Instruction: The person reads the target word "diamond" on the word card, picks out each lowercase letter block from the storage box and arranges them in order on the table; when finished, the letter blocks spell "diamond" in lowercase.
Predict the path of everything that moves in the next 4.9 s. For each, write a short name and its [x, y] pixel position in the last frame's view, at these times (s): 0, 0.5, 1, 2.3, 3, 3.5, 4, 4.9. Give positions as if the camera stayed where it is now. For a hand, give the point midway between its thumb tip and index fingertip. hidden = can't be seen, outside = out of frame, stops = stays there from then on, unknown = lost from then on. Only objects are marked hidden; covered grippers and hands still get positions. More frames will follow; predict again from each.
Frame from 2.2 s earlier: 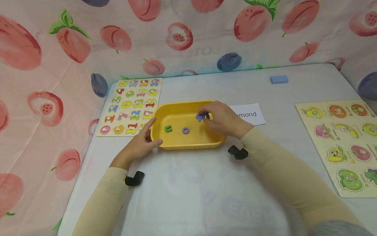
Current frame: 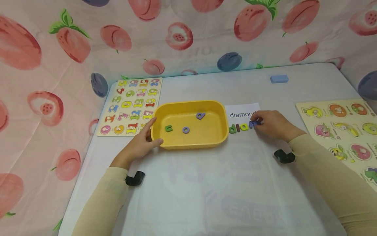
right hand: [254, 124] [253, 125] [253, 126] [209, 123] [187, 131] stops

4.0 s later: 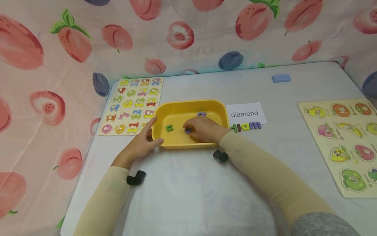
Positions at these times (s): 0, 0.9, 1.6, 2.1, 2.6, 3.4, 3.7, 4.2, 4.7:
purple letter o: [188, 130] [191, 133] [193, 124] [222, 113] [254, 112] [266, 121] stops
right hand: [187, 131] [188, 132] [192, 124] [222, 114] [253, 113] [265, 120] [266, 121] [265, 124] [264, 124]

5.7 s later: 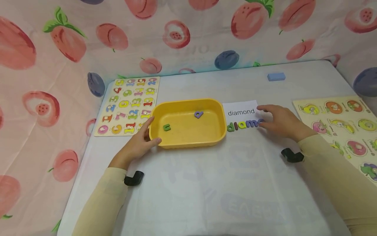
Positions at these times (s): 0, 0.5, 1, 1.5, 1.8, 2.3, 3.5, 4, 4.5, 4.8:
green letter n: [167, 127] [167, 127] [167, 127] [167, 127] [167, 127] [168, 129] [174, 131] [174, 130] [176, 127] [178, 124]
right hand: [257, 117] [224, 116] [186, 126] [171, 130] [168, 130] [170, 130] [172, 132] [172, 130] [174, 127] [177, 126]

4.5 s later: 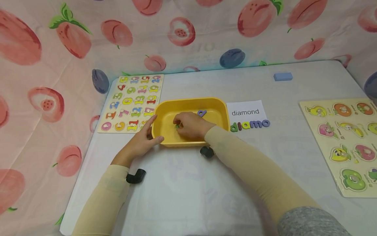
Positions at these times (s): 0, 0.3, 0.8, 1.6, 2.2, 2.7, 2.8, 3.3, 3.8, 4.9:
green letter n: [178, 126] [181, 123] [182, 125] [180, 123] [200, 115] [233, 106] [241, 105] [265, 111] [274, 117] [274, 122]
right hand: [177, 126] [180, 124] [183, 125] [181, 124] [201, 116] [235, 107] [242, 106] [265, 110] [274, 117] [274, 122]

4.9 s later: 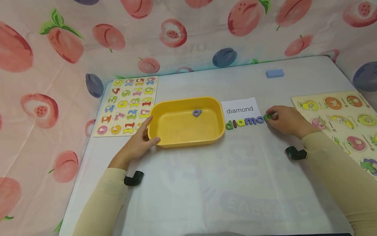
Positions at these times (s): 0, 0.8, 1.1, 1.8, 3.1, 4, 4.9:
purple letter d: [197, 113] [197, 113] [197, 113] [196, 114] [195, 118] [193, 116] [209, 108]
right hand: [267, 118] [254, 101] [227, 107] [194, 116] [193, 118] [191, 117] [208, 112]

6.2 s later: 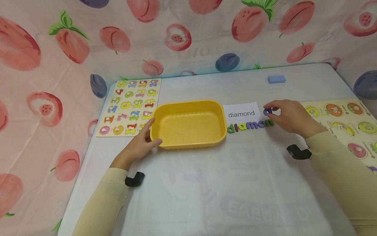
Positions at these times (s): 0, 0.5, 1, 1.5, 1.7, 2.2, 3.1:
purple letter d: [268, 111] [277, 118] [278, 120] stops
right hand: [266, 112] [275, 118] [277, 121] [276, 122] [277, 121] [277, 118] [281, 112]

